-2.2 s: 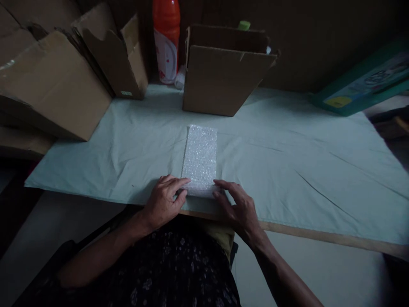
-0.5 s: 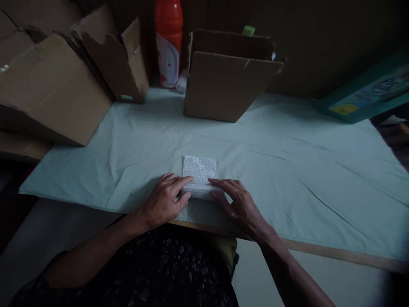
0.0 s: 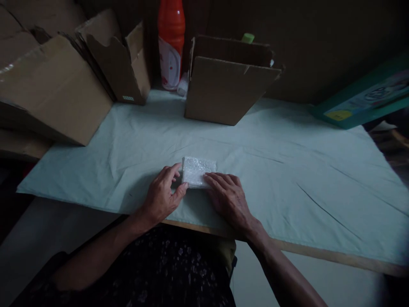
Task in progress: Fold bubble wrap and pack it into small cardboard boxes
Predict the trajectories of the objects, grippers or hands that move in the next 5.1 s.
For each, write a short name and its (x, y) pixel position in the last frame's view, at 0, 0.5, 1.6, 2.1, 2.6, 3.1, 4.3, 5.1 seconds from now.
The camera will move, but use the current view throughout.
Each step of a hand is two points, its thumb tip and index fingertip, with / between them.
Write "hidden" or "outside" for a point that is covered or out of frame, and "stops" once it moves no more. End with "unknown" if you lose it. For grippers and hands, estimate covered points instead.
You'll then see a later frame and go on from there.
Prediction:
open cardboard box with snack packet: (227, 81) (227, 81) (237, 84) (243, 151) (210, 138) (227, 114) (289, 107) (92, 97)
folded bubble wrap strip: (199, 172) (195, 190) (242, 205) (227, 175) (201, 124) (255, 147) hidden hidden
left hand: (184, 184)/(182, 167) (195, 195)/(198, 182) (212, 75)/(219, 76) (178, 165)/(192, 168) (180, 159)/(188, 158) (185, 150)/(196, 148) (215, 158)/(204, 122) (122, 157)/(104, 143)
right hand: (208, 187)/(202, 179) (204, 196)/(202, 199) (253, 192)/(247, 194) unknown

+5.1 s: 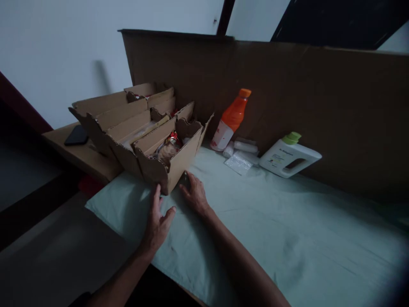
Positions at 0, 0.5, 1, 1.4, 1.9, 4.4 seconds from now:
left hand: (172, 205)/(159, 186) (167, 203)/(162, 186) (169, 211)/(175, 207) stops
right hand: (181, 186)/(184, 172) (176, 197)/(176, 187) (205, 233)/(206, 216) (214, 234)/(213, 219) (214, 235)/(213, 220) unknown

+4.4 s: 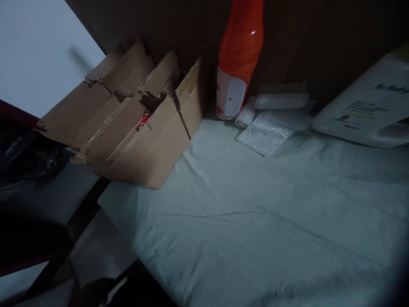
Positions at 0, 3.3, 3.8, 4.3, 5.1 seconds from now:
open cardboard box with snack packet: (146, 145) (146, 145) (136, 148) (128, 150) (128, 150)
folded bubble wrap strip: hidden hidden (139, 130) (146, 81) (237, 132)

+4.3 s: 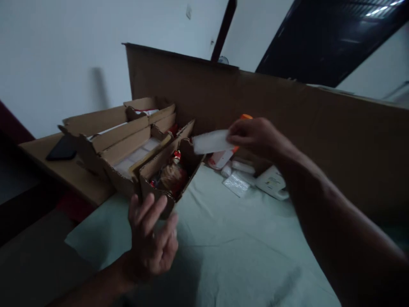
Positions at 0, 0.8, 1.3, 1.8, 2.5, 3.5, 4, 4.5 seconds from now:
folded bubble wrap strip: (212, 142) (243, 183) (243, 183) (243, 183) hidden hidden hidden hidden
clear bubble wrap sheet: (135, 159) (135, 159) (135, 159) (135, 159) (134, 163) (240, 184) stops
left hand: (171, 228)/(182, 216) (221, 213)/(221, 202) (218, 212)/(220, 208) stops
right hand: (229, 142)/(226, 144) (257, 162)/(253, 165) unknown

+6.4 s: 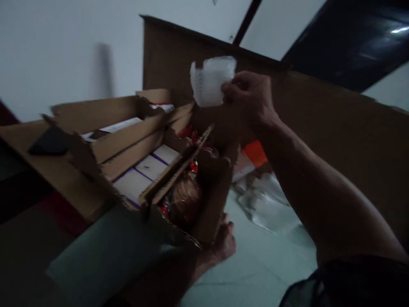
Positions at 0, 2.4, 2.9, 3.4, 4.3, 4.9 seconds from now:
rolled bubble wrap piece: hidden hidden hidden (267, 141) (273, 193) (289, 202)
right hand: (225, 89)/(222, 94) (145, 114)/(149, 113) (147, 118)/(145, 118) (285, 136)/(283, 140) (269, 193)/(265, 196) (268, 280)/(255, 267)

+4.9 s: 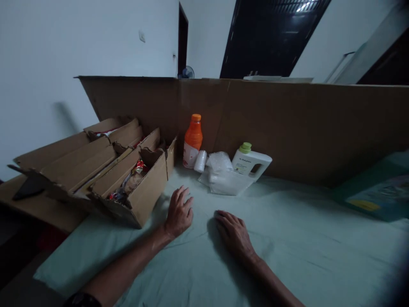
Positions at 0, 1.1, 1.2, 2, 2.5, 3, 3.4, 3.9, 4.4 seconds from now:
open cardboard box with snack packet: (133, 188) (215, 238) (199, 226) (229, 207) (222, 207) (220, 208) (225, 211) (235, 191) (232, 191)
clear bubble wrap sheet: (227, 182) (227, 182) (227, 182) hidden hidden (307, 259) (307, 259) (307, 259) (288, 246)
left hand: (189, 209)/(195, 200) (210, 289)/(220, 282) outside (202, 230)/(191, 211) (200, 230)/(190, 213) (201, 231)/(191, 214) (200, 240)/(191, 222) (210, 210)/(205, 195) (205, 254)/(205, 235)

